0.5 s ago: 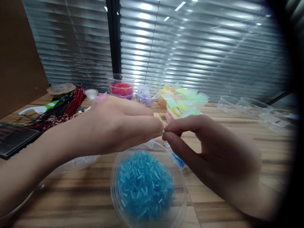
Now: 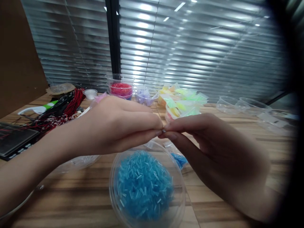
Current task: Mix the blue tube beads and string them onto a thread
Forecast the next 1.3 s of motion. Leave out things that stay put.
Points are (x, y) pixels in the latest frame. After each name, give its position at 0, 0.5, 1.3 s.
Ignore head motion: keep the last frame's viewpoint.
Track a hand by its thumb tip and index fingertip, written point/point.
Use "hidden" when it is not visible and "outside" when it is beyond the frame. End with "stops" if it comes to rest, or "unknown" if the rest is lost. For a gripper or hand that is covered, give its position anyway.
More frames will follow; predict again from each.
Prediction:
left hand: (157, 129)/(150, 135) (158, 128)/(159, 134) (155, 133)/(150, 139)
right hand: (168, 134)/(168, 136) (167, 136)/(165, 136) (164, 141)/(164, 137)

